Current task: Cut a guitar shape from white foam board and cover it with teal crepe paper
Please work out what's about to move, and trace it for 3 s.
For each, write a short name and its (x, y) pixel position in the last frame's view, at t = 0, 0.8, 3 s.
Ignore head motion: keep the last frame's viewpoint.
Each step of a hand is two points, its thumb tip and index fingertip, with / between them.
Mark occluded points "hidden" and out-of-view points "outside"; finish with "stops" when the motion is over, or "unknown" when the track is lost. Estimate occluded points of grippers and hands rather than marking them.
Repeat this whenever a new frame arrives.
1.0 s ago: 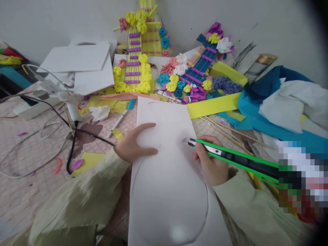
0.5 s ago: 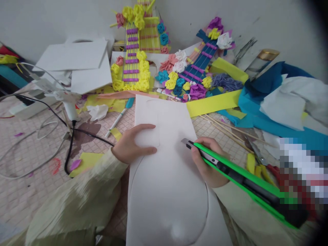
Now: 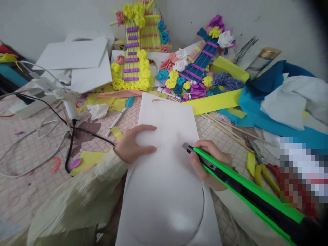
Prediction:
green utility knife: (242, 191) (234, 201) (245, 136)
white foam board sheet: (167, 167) (166, 166) (174, 172)
left hand: (155, 148)/(155, 130) (155, 147)/(154, 136) (156, 122)/(152, 110)
right hand: (192, 153)/(193, 151) (192, 159)/(190, 156) (207, 124)/(221, 108)

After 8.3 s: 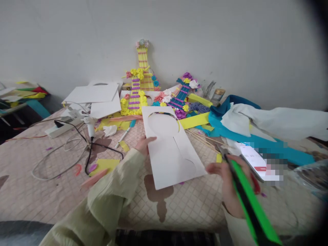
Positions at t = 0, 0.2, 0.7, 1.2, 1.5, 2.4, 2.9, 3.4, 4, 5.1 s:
green utility knife: hidden (219, 178) (203, 153) (194, 166) (192, 166) (188, 169) (189, 171) (187, 177) (196, 164) (191, 171)
white foam board sheet: (169, 143) (167, 140) (153, 127) (147, 123) (146, 121) (142, 117) (143, 118) (143, 118) (141, 116) (145, 121)
left hand: (157, 136)/(156, 134) (159, 140)/(158, 138) (157, 138)/(151, 134) (153, 137)/(148, 133) (153, 138)/(148, 133) (155, 139)/(150, 134) (154, 140)/(150, 135) (154, 140)/(150, 137) (153, 138)/(149, 134) (153, 138)/(149, 134)

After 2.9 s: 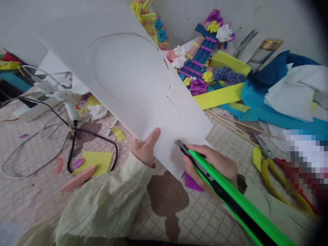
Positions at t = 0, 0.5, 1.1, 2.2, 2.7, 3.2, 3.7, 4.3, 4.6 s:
green utility knife: (228, 195) (224, 204) (244, 183) (234, 196) (231, 196) (228, 196) (233, 194) (239, 192) (236, 201)
white foam board sheet: (139, 90) (139, 91) (134, 86) (143, 97) (141, 97) (138, 98) (138, 97) (150, 103) (152, 103)
right hand: (187, 159)/(187, 149) (183, 162)/(188, 156) (186, 159)/(187, 147) (188, 163)/(193, 154) stops

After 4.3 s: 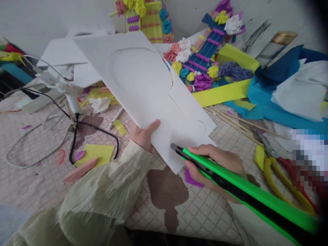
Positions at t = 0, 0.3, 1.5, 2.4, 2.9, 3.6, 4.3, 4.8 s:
green utility knife: (241, 188) (238, 197) (285, 134) (290, 148) (239, 138) (234, 137) (258, 128) (276, 129)
white foam board sheet: (153, 97) (155, 97) (179, 103) hidden (212, 48) (214, 46) (240, 42) hidden
left hand: (161, 119)/(154, 112) (162, 120)/(154, 112) (161, 118)/(156, 111) (168, 132)/(158, 125) (172, 130)/(156, 120) (165, 124)/(155, 122) (159, 126)/(163, 123) (162, 140)/(163, 123)
right hand: (188, 163)/(189, 153) (188, 167)/(190, 158) (244, 117)/(263, 105) (245, 121)/(280, 106) (212, 136)/(252, 108) (212, 135)/(243, 107) (239, 120)/(259, 101) (252, 121)/(272, 98)

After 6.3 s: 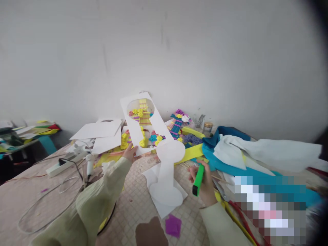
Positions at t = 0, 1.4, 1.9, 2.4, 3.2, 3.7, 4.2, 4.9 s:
green utility knife: (199, 179) hidden hidden (183, 192) (228, 182) (229, 191) (230, 201) (200, 170)
white foam board sheet: (145, 123) hidden hidden (105, 134) stops
white foam guitar cutout: (167, 171) (167, 171) (167, 171) (167, 169) (168, 191) (159, 184) (150, 176) (143, 185)

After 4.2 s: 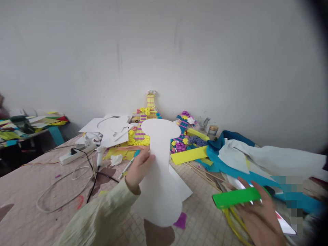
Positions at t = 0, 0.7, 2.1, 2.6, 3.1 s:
green utility knife: (237, 198) (209, 168) (187, 161) stops
white foam guitar cutout: (159, 171) (151, 178) hidden (157, 199) (157, 200)
left hand: (156, 156)/(158, 147) (171, 184)/(165, 150) unknown
right hand: (244, 201)/(246, 182) (202, 160)/(206, 151) (178, 164)/(181, 158) stops

